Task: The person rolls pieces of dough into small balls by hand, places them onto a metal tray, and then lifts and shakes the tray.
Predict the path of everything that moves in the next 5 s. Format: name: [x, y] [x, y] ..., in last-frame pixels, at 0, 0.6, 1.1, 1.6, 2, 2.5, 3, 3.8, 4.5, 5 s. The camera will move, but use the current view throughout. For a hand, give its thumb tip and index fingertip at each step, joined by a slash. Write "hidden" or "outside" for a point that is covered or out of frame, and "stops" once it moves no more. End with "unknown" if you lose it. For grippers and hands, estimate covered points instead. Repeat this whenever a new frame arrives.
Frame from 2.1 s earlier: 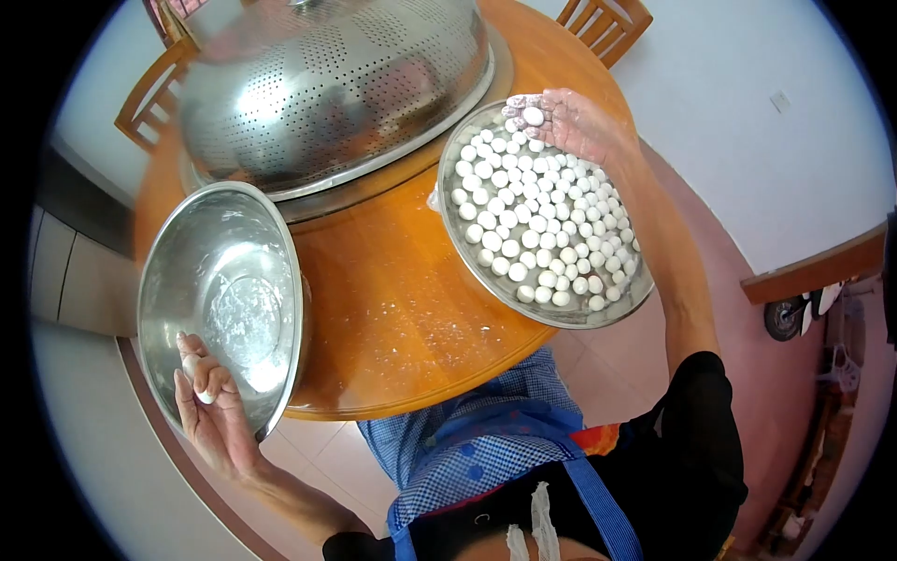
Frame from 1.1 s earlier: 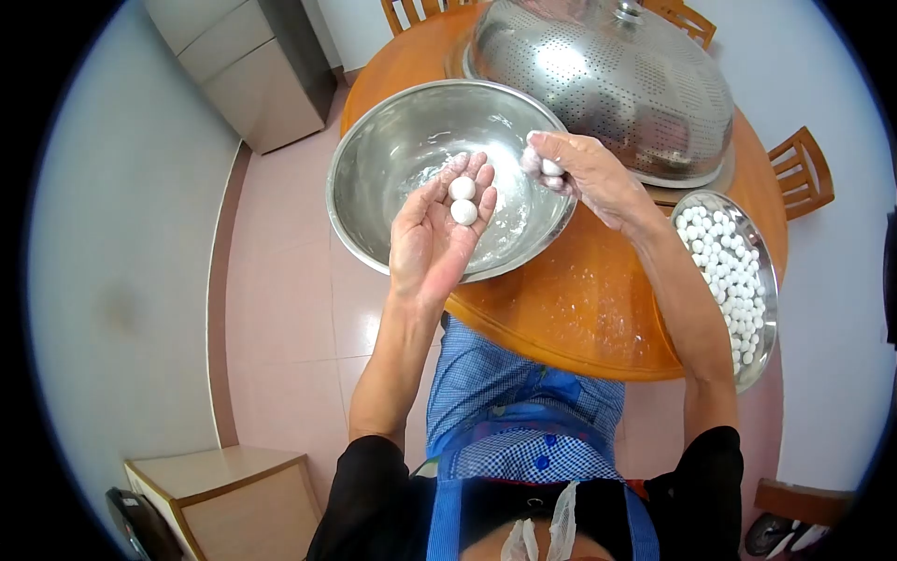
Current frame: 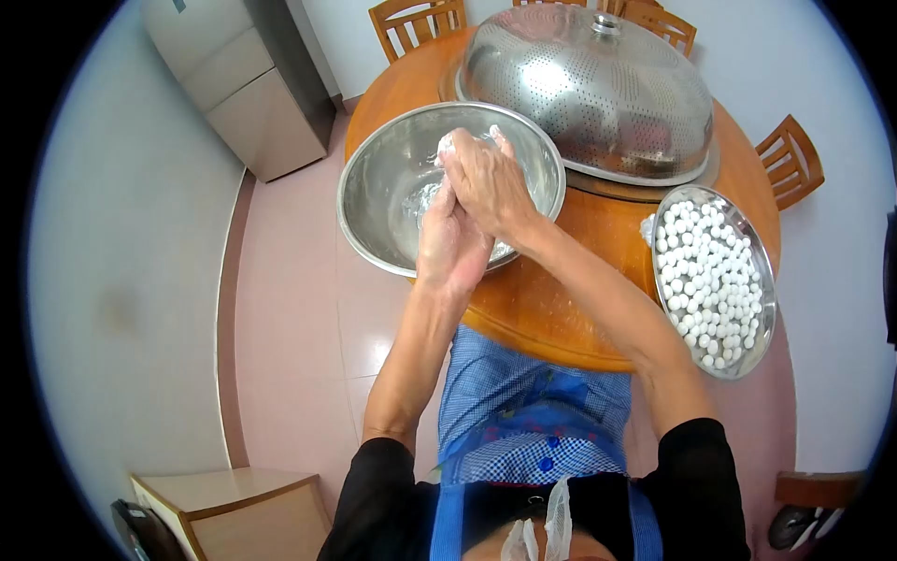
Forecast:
white dough lump: hidden hidden [491, 155] [480, 155] [479, 172] [478, 194] [591, 271] [609, 277] [584, 286] [581, 285]
small white dough ball: hidden hidden [478, 139] [466, 132] [472, 146] [479, 163] [609, 246] hidden hidden hidden
left hand: [445, 170]/[473, 153] [435, 146]/[466, 140] [385, 114]/[359, 102] [418, 146]/[434, 129] [417, 152]/[451, 136] [453, 169]/[485, 151] [572, 224]/[614, 227] [595, 268]/[615, 254] [582, 256]/[592, 278] [580, 257]/[597, 250]
right hand: [449, 160]/[450, 151] [484, 114]/[499, 67] [513, 117]/[477, 120] [495, 103]/[450, 119] [428, 201]/[422, 155] [558, 141]/[504, 136] [614, 279]/[633, 236] [606, 294]/[622, 269] [630, 268]/[625, 246] [584, 295]/[590, 271]

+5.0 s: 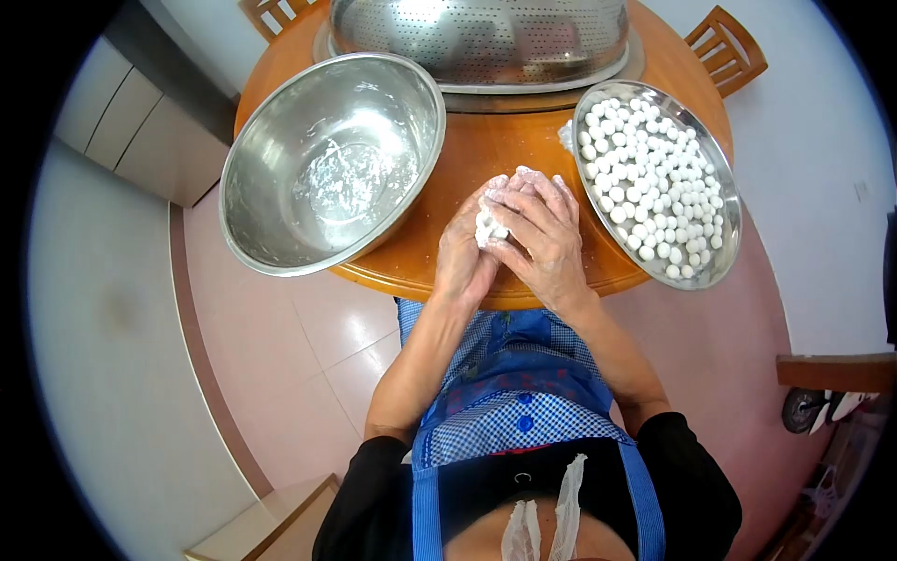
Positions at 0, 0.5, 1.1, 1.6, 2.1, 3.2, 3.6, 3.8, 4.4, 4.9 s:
white dough lump: [491, 224] [491, 236] [512, 256] [542, 255] [538, 251] [514, 235] hidden hidden hidden [526, 207]
left hand: [481, 192]/[503, 178] [468, 209]/[492, 200] [496, 248]/[510, 225] [536, 248]/[552, 237] [532, 259]/[532, 234] [507, 223]/[525, 221] [466, 215]/[522, 162] [498, 221]/[522, 190] [504, 200]/[527, 188] [494, 175]/[540, 169]
right hand: [495, 236]/[494, 207] [491, 260]/[494, 207] [520, 276]/[515, 237] [541, 261]/[541, 220] [544, 283]/[557, 230] [588, 169]/[555, 135] [446, 295]/[448, 192] unknown

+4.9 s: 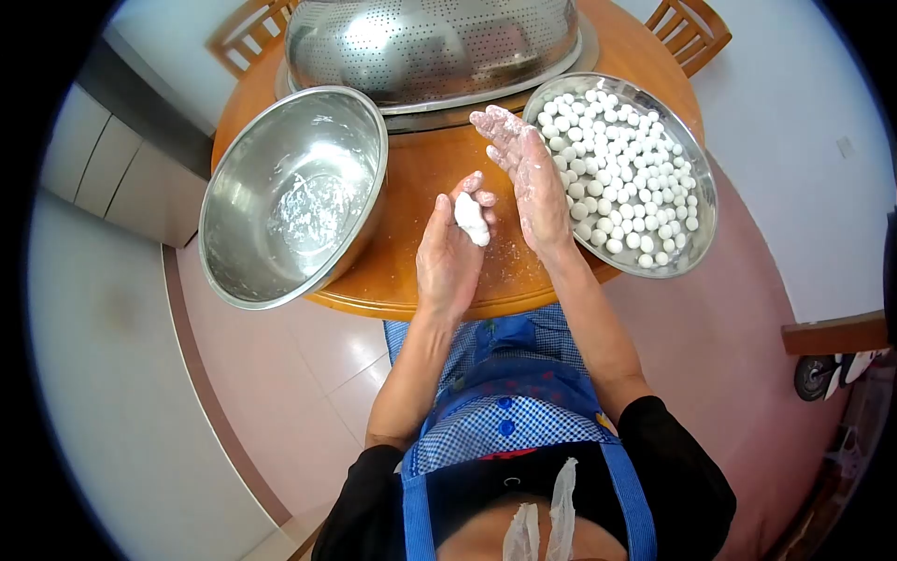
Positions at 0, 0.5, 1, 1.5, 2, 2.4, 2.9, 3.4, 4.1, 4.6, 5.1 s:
white dough lump: [471, 219] [488, 231] [485, 233] [482, 235] [478, 237] [477, 246] hidden hidden hidden hidden [503, 246]
left hand: [434, 193]/[481, 179] [480, 210]/[469, 173] [431, 219]/[455, 184] [434, 236]/[493, 170] [426, 207]/[457, 158] [443, 206]/[485, 180] [452, 206]/[500, 175] [449, 207]/[500, 172] [391, 196]/[441, 143] [423, 233]/[455, 158] [430, 258]/[459, 164]
right hand: [540, 129]/[493, 113] [508, 169]/[501, 138] [443, 190]/[469, 95] [440, 176]/[488, 74] [462, 173]/[503, 99] [460, 148]/[502, 80] [387, 243]/[406, 135] [385, 250]/[401, 139] [434, 246]/[462, 153] [415, 241]/[439, 131] [473, 190]/[503, 109]

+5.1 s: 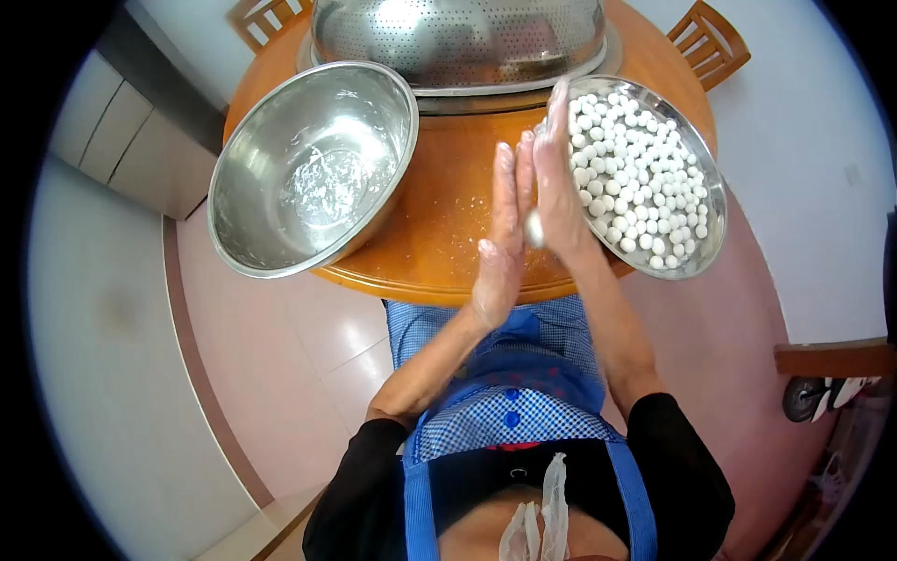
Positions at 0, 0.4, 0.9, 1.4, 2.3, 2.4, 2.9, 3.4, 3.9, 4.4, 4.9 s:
white dough lump: [534, 229] [502, 237] [502, 234] [495, 225] [525, 221] [513, 229] [499, 236] [489, 243] [499, 252] [500, 244] [502, 245]
left hand: [466, 231]/[494, 145] [440, 208]/[471, 139] [451, 205]/[482, 151] [435, 169]/[467, 133] [519, 227]/[512, 192] [512, 235]/[509, 203] [479, 233]/[498, 225] [497, 253]/[500, 231] [507, 264]/[509, 252] [496, 250]/[500, 217] [497, 257]/[496, 225]
right hand: [508, 171]/[545, 96] [487, 174]/[524, 100] [495, 182]/[539, 100] [488, 208]/[526, 132] [537, 183]/[531, 150] [524, 187]/[511, 161] [521, 243]/[513, 210] [517, 248]/[511, 223] [546, 249]/[539, 226] [537, 255]/[530, 213] [520, 257]/[512, 228]

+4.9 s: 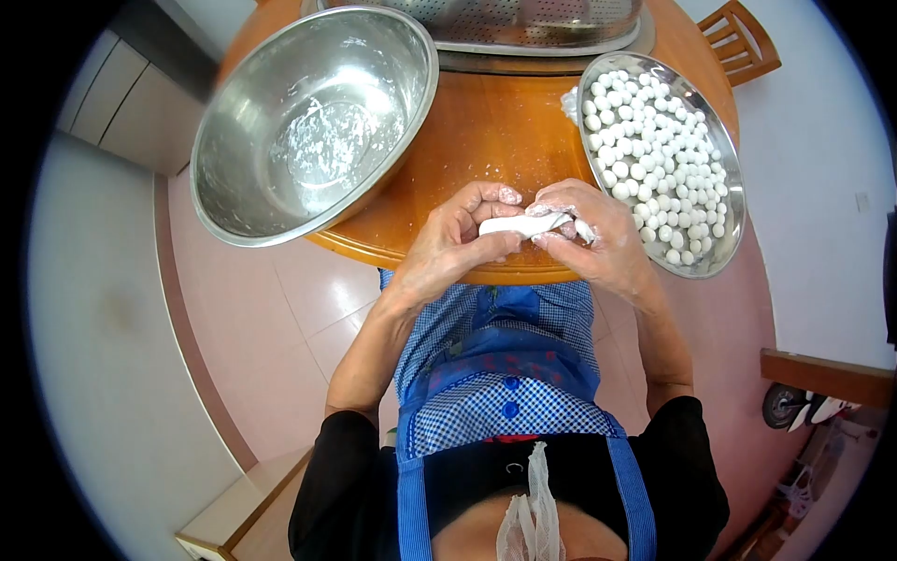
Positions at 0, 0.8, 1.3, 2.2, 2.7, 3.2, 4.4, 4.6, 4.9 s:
white dough lump: [523, 224] [527, 227] [526, 227] [530, 229] [514, 228] [483, 246] hidden hidden hidden
small white dough piece: [584, 231] [582, 234] [582, 235] [580, 244] [592, 224] [606, 202] [556, 214] [552, 199] hidden
left hand: [517, 238]/[516, 200] [514, 247]/[520, 207] [513, 241]/[514, 214] [516, 228]/[524, 216] [528, 242]/[524, 217] [502, 282]/[509, 243] [501, 204]/[502, 183] [492, 185]/[496, 170] [474, 160]/[522, 161]
right hand: [542, 240]/[537, 207] [551, 231]/[549, 207] [551, 235]/[548, 211] [539, 244]/[535, 207] [541, 242]/[537, 217] [614, 221]/[598, 192] [591, 177]/[557, 166] [568, 192]/[545, 176] [524, 221]/[518, 198]

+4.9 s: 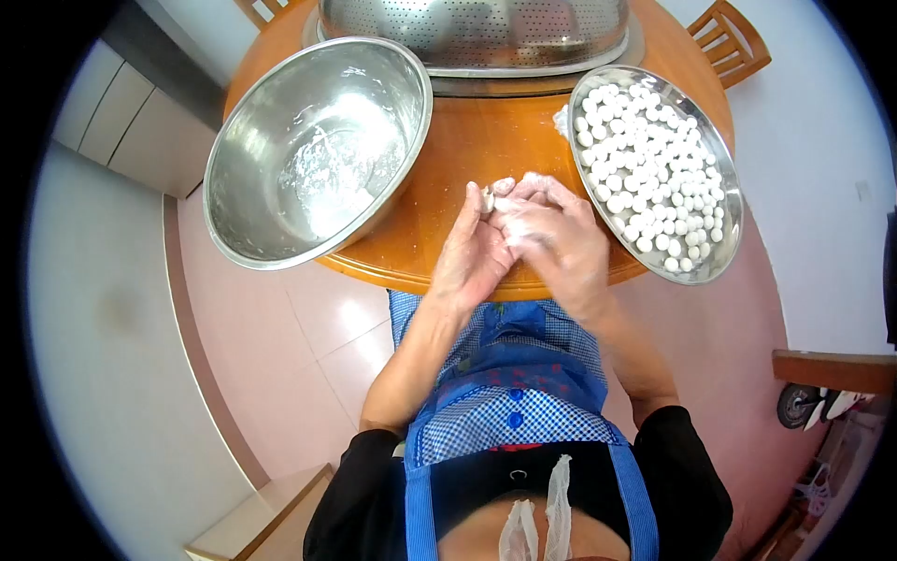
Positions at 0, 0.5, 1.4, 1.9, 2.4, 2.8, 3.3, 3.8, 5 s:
left hand: [470, 183]/[515, 181] [507, 203]/[529, 182] [507, 192]/[531, 156] [470, 167]/[501, 127] [480, 190]/[528, 142] [494, 182]/[526, 153] [495, 190]/[525, 173] [448, 185]/[500, 152] [432, 171]/[472, 126]
right hand: [519, 238]/[512, 218] [496, 207]/[535, 135] [524, 198]/[543, 117] [471, 277]/[471, 194] [502, 174]/[516, 94] [505, 166]/[517, 93] [484, 174]/[501, 103] [478, 192]/[496, 115] [454, 254]/[447, 171]

